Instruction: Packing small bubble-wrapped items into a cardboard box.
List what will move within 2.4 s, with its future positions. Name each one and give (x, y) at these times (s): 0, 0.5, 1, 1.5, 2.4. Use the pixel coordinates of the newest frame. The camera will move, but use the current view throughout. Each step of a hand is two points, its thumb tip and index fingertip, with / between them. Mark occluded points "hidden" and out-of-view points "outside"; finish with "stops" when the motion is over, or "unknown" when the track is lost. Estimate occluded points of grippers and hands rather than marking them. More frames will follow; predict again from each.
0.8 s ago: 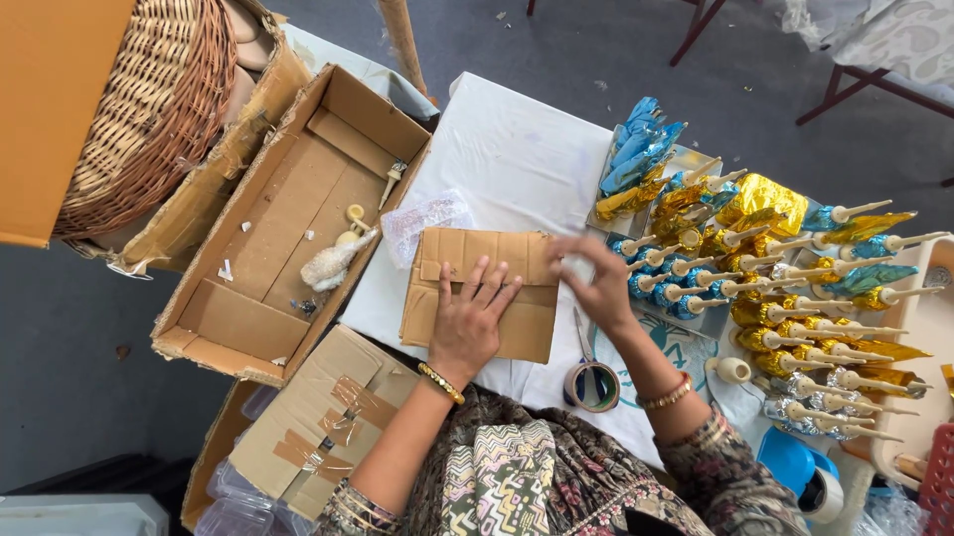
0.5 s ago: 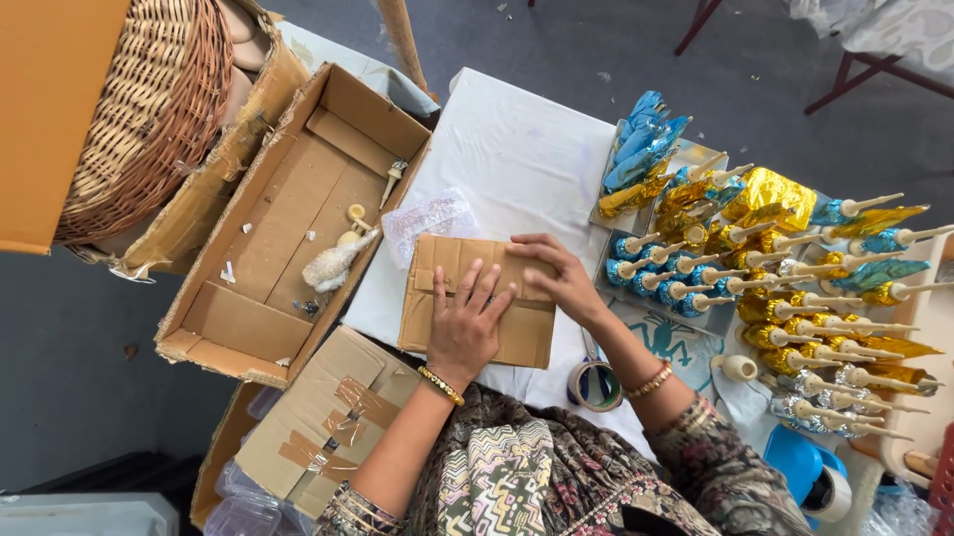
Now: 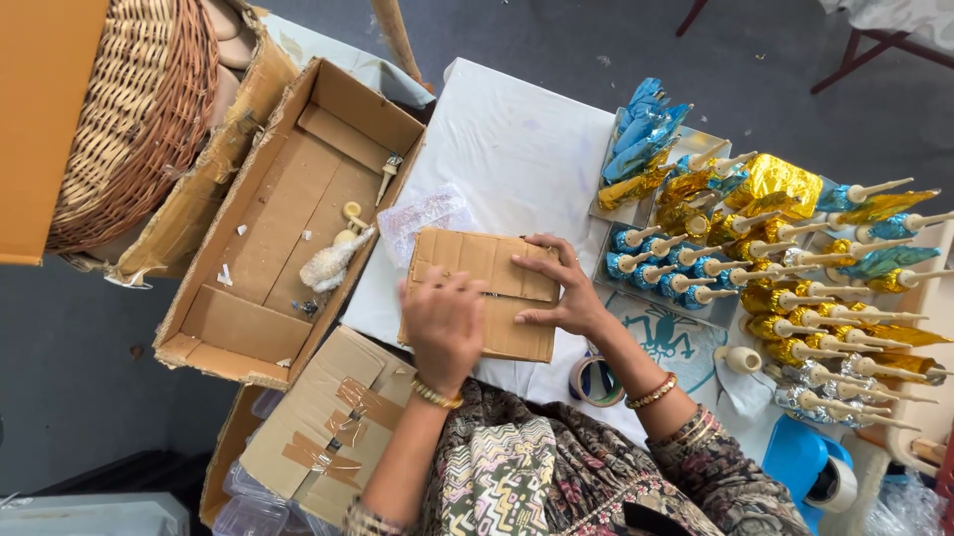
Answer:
small brown cardboard box: (483, 295) (481, 290) (520, 267) (524, 269) (530, 273)
left hand: (475, 298)/(472, 285) (388, 303)/(410, 271) (455, 290)/(444, 265) (563, 300)/(555, 245) (568, 295)/(561, 256)
right hand: (517, 324)/(515, 263) (531, 293)/(525, 276) (572, 263)/(560, 250) (579, 263)/(566, 245) (575, 291)/(578, 260)

